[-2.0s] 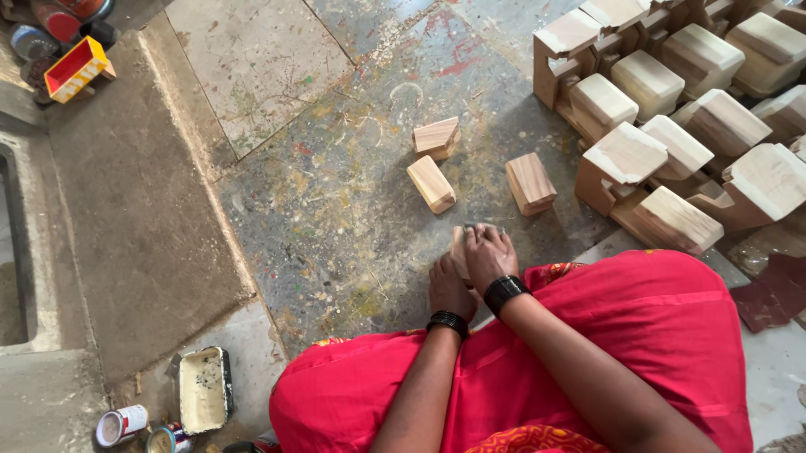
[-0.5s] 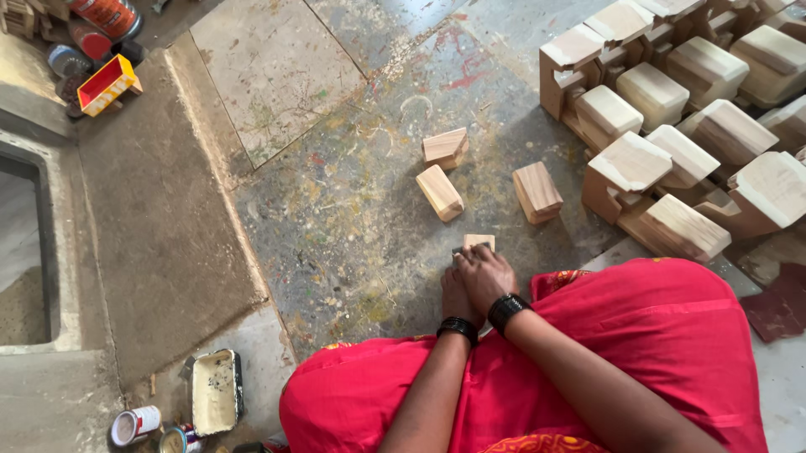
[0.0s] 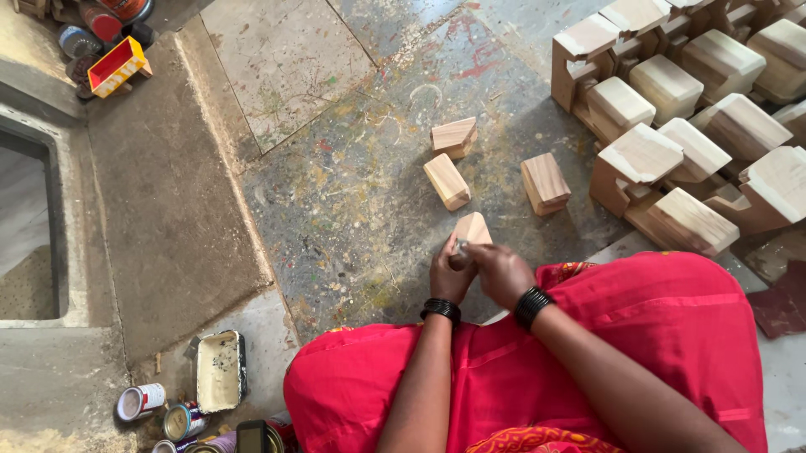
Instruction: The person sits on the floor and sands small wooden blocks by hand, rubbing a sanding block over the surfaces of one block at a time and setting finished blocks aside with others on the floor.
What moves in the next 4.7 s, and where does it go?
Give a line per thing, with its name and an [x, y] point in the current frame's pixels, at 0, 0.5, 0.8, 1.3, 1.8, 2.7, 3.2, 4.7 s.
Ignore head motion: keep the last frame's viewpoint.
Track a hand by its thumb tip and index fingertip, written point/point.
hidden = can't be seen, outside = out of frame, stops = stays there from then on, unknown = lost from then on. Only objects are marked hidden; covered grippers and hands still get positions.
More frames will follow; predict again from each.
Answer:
angled wooden block: [471, 234] [468, 240] [471, 233] [470, 245] [459, 243] [463, 242] [470, 254] [478, 242]
dark sandpaper piece: [461, 253] [472, 224] [458, 247] [475, 218] [467, 234] [469, 233] hidden [478, 252]
right hand: [482, 260]/[468, 245] [475, 254]/[472, 230] [472, 262]/[467, 242] [467, 248]/[473, 222] [477, 250]/[469, 239] [474, 252]/[469, 247] [493, 260]/[479, 244] [485, 263]/[473, 241]

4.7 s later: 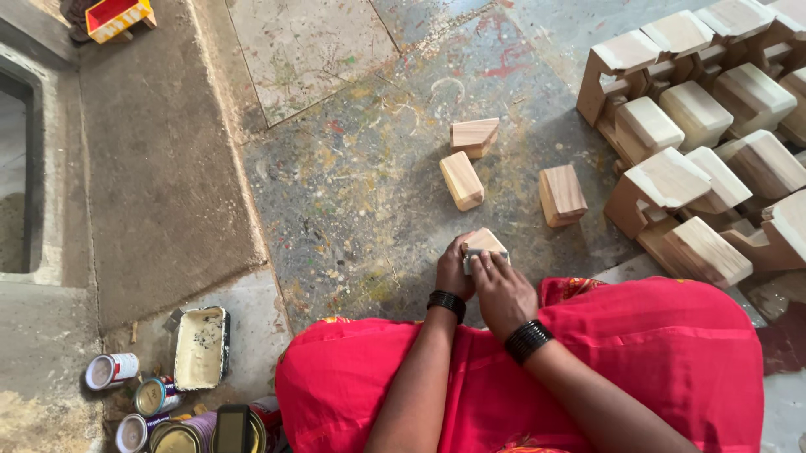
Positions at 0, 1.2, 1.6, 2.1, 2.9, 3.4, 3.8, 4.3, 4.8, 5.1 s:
angled wooden block: [484, 245] [467, 247] [467, 247] [476, 246] [487, 247] [475, 245] [471, 249] [479, 244] [489, 242] [491, 246]
dark sandpaper piece: [484, 255] [479, 239] [482, 239] [492, 254] [500, 232] [474, 248] [483, 240] [478, 247] [485, 255] [499, 247]
right hand: [490, 268]/[480, 244] [492, 263]/[477, 237] [490, 266]/[475, 241] [493, 270]/[475, 245] [508, 251]/[496, 232] [475, 262]/[475, 240] [482, 265]/[479, 248] [485, 261]/[481, 241] [498, 275]/[487, 253] [504, 261]/[496, 243]

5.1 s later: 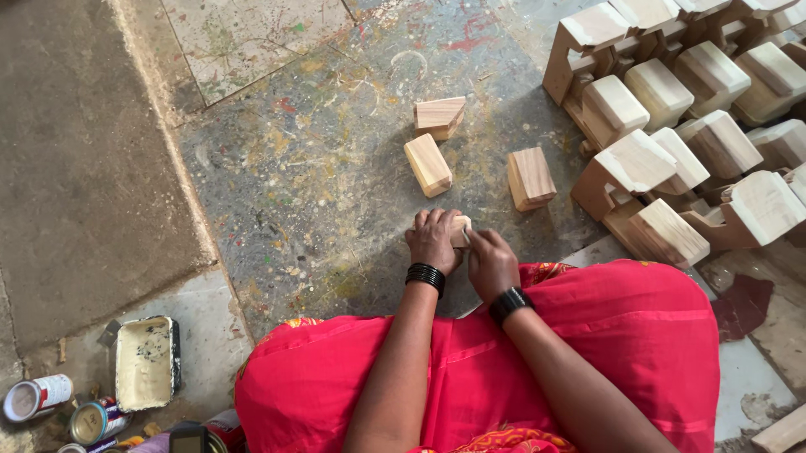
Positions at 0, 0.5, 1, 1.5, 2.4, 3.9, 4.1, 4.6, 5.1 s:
dark sandpaper piece: [469, 234] [469, 227] [463, 229] [455, 228] [449, 243] [464, 244] [466, 221] [455, 239] [460, 209]
left hand: [457, 243]/[456, 214] [459, 248]/[456, 217] [448, 253]/[431, 237] [447, 256]/[435, 243] [446, 256]/[435, 243] [457, 257]/[435, 229] [462, 260]/[435, 236] [450, 256]/[435, 240] [454, 260]/[437, 241]
right hand: [474, 248]/[465, 230] [471, 248]/[463, 231] [468, 247]/[457, 226] [455, 246]/[445, 227] [462, 252]/[448, 230] [472, 255]/[465, 235] [463, 249]/[461, 230] [457, 247]/[452, 227] [464, 246]/[459, 219]

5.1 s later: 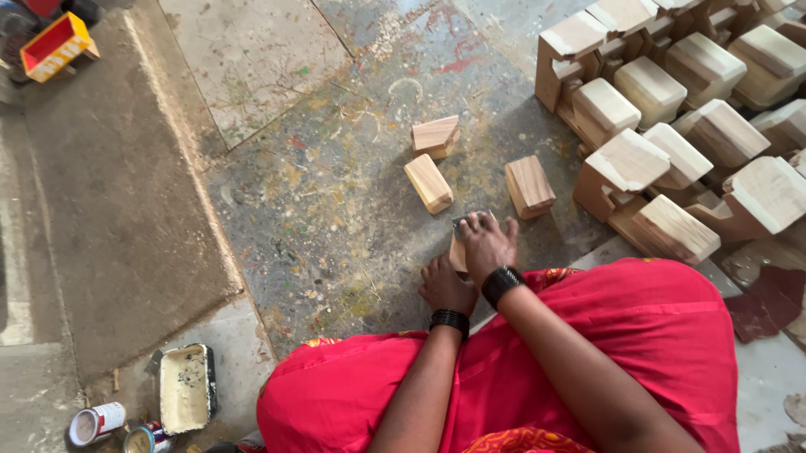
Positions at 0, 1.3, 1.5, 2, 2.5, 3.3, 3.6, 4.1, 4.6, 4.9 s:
dark sandpaper piece: [466, 223] [451, 249] [452, 256] [455, 230] [451, 234] [455, 260] [464, 235] [458, 254] [462, 266] [456, 234]
left hand: [467, 272]/[449, 255] [464, 271]/[429, 228] [465, 272]/[431, 228] [470, 280]/[432, 230] [468, 284]/[434, 229] [466, 273]/[440, 225] [474, 270]/[451, 224] [475, 284]/[446, 220] [462, 268]/[437, 221] [473, 277]/[449, 224]
right hand: [474, 258]/[466, 232] [461, 269]/[453, 252] [465, 267]/[454, 247] [468, 255]/[452, 233] [459, 252]/[454, 237] [460, 283]/[448, 257] [476, 264]/[463, 240] [475, 277]/[459, 253] [460, 281]/[450, 258] [469, 260]/[458, 234]

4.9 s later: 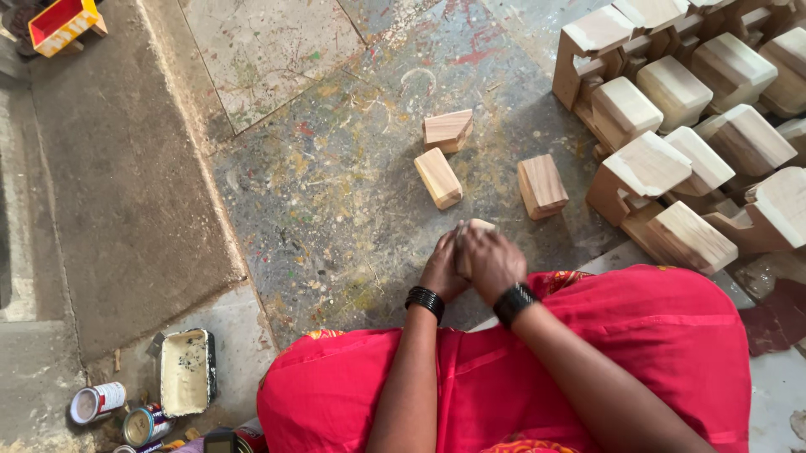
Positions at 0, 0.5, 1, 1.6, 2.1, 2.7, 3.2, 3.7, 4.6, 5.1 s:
angled wooden block: [471, 245] [474, 258] [402, 225] [404, 228] [415, 233] [414, 235] [419, 236] [418, 227] [431, 233] [426, 225]
dark sandpaper piece: [463, 230] [485, 231] [468, 232] [438, 223] [440, 235] [443, 230] [442, 237] [438, 233] [444, 217] [437, 242]
left hand: [478, 275]/[457, 220] [481, 257]/[454, 238] [396, 229]/[395, 216] [408, 229]/[407, 219] [394, 230]/[421, 222] [402, 228]/[426, 224] [403, 227]/[432, 224] [397, 223]/[423, 219] [407, 229]/[433, 229] [401, 223]/[430, 215]
right hand: [475, 257]/[465, 231] [494, 238]/[482, 225] [472, 228]/[469, 215] [453, 246]/[443, 216] [454, 253]/[432, 231] [451, 257]/[433, 227] [447, 255]/[428, 230] [443, 263]/[422, 236] [450, 259]/[429, 234] [450, 264]/[431, 233]

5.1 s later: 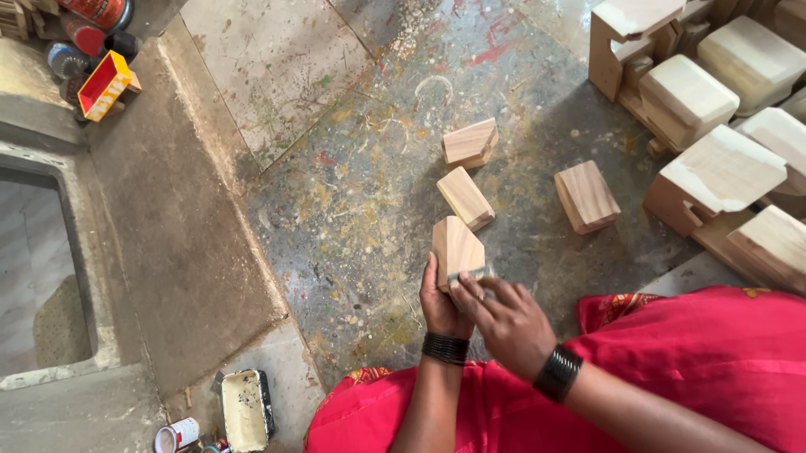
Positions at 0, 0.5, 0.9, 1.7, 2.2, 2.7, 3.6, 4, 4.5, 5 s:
angled wooden block: [457, 252] [468, 263] [468, 260] [450, 252] [458, 257] [509, 262] [515, 255] [517, 246] [529, 255] [521, 258]
dark sandpaper piece: [470, 276] [486, 233] [490, 242] [469, 273] [486, 248] [500, 255] [520, 265] [515, 262] [532, 275] [528, 255]
left hand: [430, 252]/[461, 239] [439, 261]/[463, 250] [441, 259]/[466, 250] [424, 259]/[453, 246] [432, 262]/[462, 248] [503, 261]/[489, 245] [516, 321]/[499, 298] [530, 288]/[502, 259] [544, 286]/[500, 233] [539, 303]/[496, 250]
right hand: [487, 297]/[461, 267] [489, 284]/[472, 251] [487, 290]/[469, 259] [488, 294]/[466, 269] [485, 294]/[469, 265] [533, 255]/[517, 234] [515, 288]/[503, 264] [528, 285]/[516, 267] [544, 282]/[529, 277] [533, 292]/[522, 272]

